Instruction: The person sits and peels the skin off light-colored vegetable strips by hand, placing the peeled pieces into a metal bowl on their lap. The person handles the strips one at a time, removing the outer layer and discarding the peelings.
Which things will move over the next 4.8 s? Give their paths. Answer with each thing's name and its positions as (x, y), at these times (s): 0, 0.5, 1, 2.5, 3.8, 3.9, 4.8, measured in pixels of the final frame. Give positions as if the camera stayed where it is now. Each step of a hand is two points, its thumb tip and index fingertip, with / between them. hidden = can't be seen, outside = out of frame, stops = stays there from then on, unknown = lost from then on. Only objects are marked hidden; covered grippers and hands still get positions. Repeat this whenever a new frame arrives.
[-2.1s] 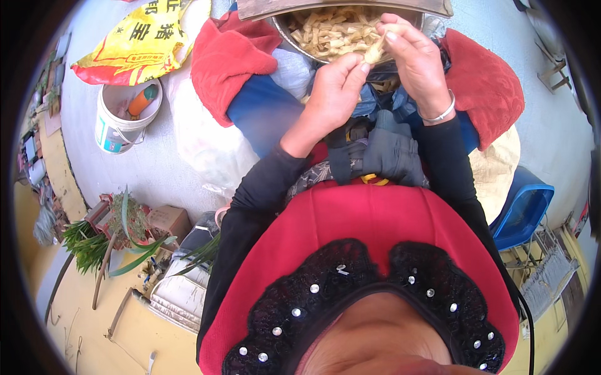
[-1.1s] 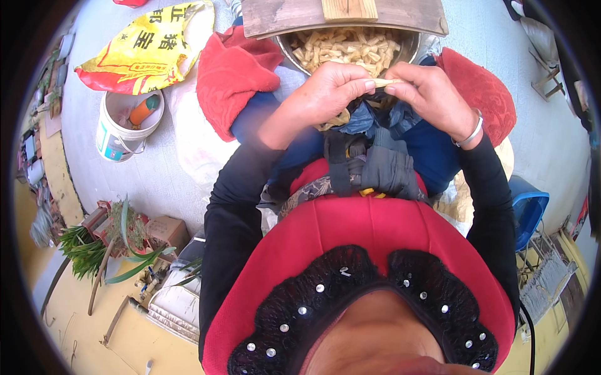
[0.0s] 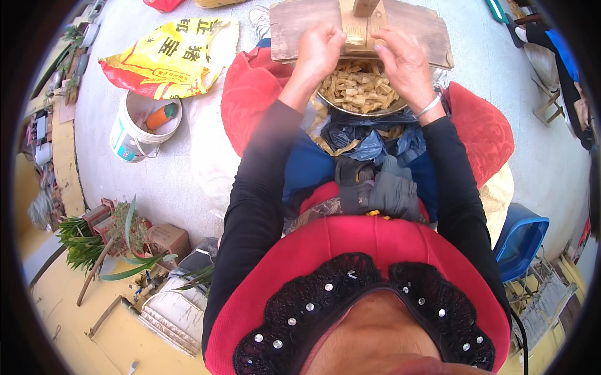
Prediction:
long pale yellow food strip: (351, 40) (360, 101) (388, 66) (378, 99) (368, 38) (366, 35) (362, 76)
left hand: (344, 34)/(341, 39) (361, 57)/(360, 72) (388, 82)/(387, 83) (374, 112)/(375, 110) (353, 38)/(354, 47) (351, 34)/(352, 41) (370, 62)/(370, 71)
right hand: (378, 46)/(375, 36) (352, 106)/(345, 120) (384, 68)/(379, 61) (423, 67)/(410, 54) (388, 37)/(386, 34) (386, 33)/(384, 31) (360, 44)/(366, 44)

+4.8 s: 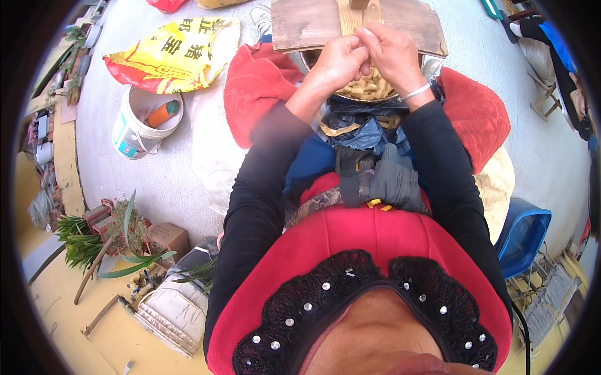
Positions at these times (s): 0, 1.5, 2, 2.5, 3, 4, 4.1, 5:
long pale yellow food strip: (362, 64) (381, 89) (376, 74) (369, 86) (378, 101) (360, 42) (361, 85) (396, 68)
left hand: (370, 51)/(370, 60) (379, 97)/(378, 78) (372, 73)/(379, 77) (356, 97)/(355, 91) (369, 102)/(371, 111) (350, 39)/(349, 42) (370, 50)/(373, 54) (407, 83)/(409, 74)
right hand: (359, 33)/(365, 33) (382, 84)/(367, 81) (380, 84)/(377, 76) (402, 68)/(393, 54) (386, 102)/(387, 94) (377, 39)/(378, 30) (361, 47)/(366, 40) (394, 63)/(387, 53)

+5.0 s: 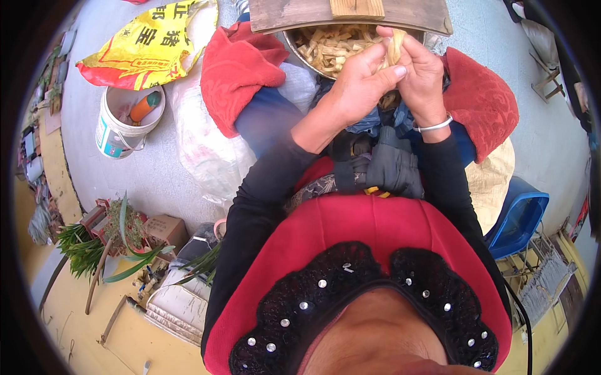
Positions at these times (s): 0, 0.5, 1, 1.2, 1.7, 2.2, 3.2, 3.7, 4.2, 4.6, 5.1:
long pale yellow food strip: (394, 48) (377, 69) (376, 53) (368, 63) (368, 69) (373, 90) (357, 0) outside (360, 43) (544, 174) (402, 50)
left hand: (407, 66)/(409, 55) (366, 77)/(370, 59) (375, 58)/(369, 51) (357, 54)/(368, 63) (358, 80)/(356, 75) (365, 91)/(365, 98) outside outside (354, 23)/(351, 39) (519, 150)/(513, 155) (404, 68)/(407, 60)
right hand: (392, 42)/(383, 29) (372, 69)/(364, 73) (373, 62)/(370, 55) (380, 48)/(375, 42) (370, 71)/(368, 49) (382, 89)/(373, 85) (379, 0)/outside (375, 5)/(374, 0) (374, 29)/(381, 33) (511, 197)/(503, 178) (403, 46)/(396, 34)

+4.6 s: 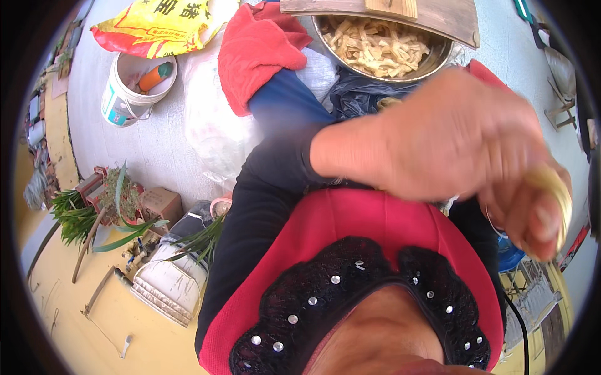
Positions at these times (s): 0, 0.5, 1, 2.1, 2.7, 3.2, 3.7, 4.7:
long pale yellow food strip: (554, 195) (424, 52) (393, 71) (381, 63) (253, 114) (396, 52) (404, 65) (375, 76)
left hand: (535, 169)/(526, 172) (424, 70)/(428, 63) (380, 77)/(388, 64) (370, 56)/(381, 44) (124, 184)/(150, 127) (373, 50)/(364, 4) (394, 73)/(397, 44) (359, 37)/(357, 30)
right hand: (521, 213)/(517, 193) (425, 49)/(420, 36) (389, 72)/(375, 74) (440, 38)/(426, 31) (463, 43)/(442, 30) (444, 43)/(427, 35) (428, 62)/(397, 59) (401, 90)/(386, 92)

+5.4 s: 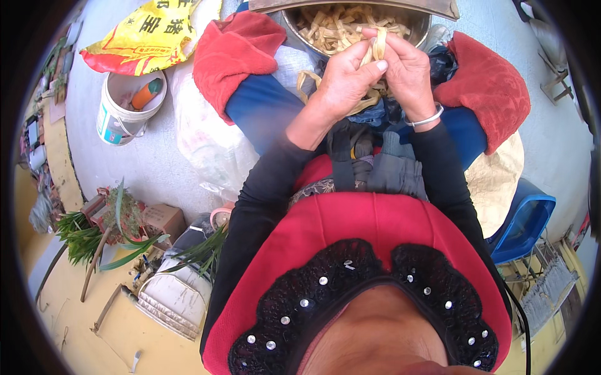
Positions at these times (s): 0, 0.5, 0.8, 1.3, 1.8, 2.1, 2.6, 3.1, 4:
long pale yellow food strip: (377, 47) (386, 55) (382, 60) (384, 57) (375, 54) (370, 50) (368, 92) (378, 65) outside
left hand: (388, 61)/(388, 54) (371, 70)/(373, 52) (370, 66)/(378, 46) (388, 69)/(391, 42) (362, 65)/(370, 70) (355, 61)/(353, 52) (373, 68)/(365, 64) (365, 67)/(366, 81) outside
right hand: (379, 42)/(367, 29) (384, 54)/(384, 52) (379, 59)/(363, 66) (384, 59)/(373, 56) (401, 40)/(387, 32) (387, 47)/(383, 41) (377, 69)/(379, 57) (389, 71)/(381, 58) outside

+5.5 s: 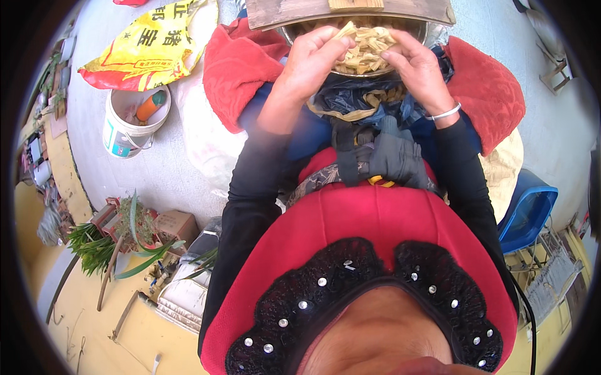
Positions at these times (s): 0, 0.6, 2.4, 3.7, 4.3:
long pale yellow food strip: (346, 33) (366, 94) (379, 56) (380, 76) outside
left hand: (349, 41)/(354, 51) (361, 49)/(353, 60) (373, 55)/(376, 53) (366, 81)/(366, 83) outside
right hand: (383, 52)/(379, 32) (371, 106)/(367, 110) (383, 65)/(377, 56) (393, 80)/(397, 74) outside

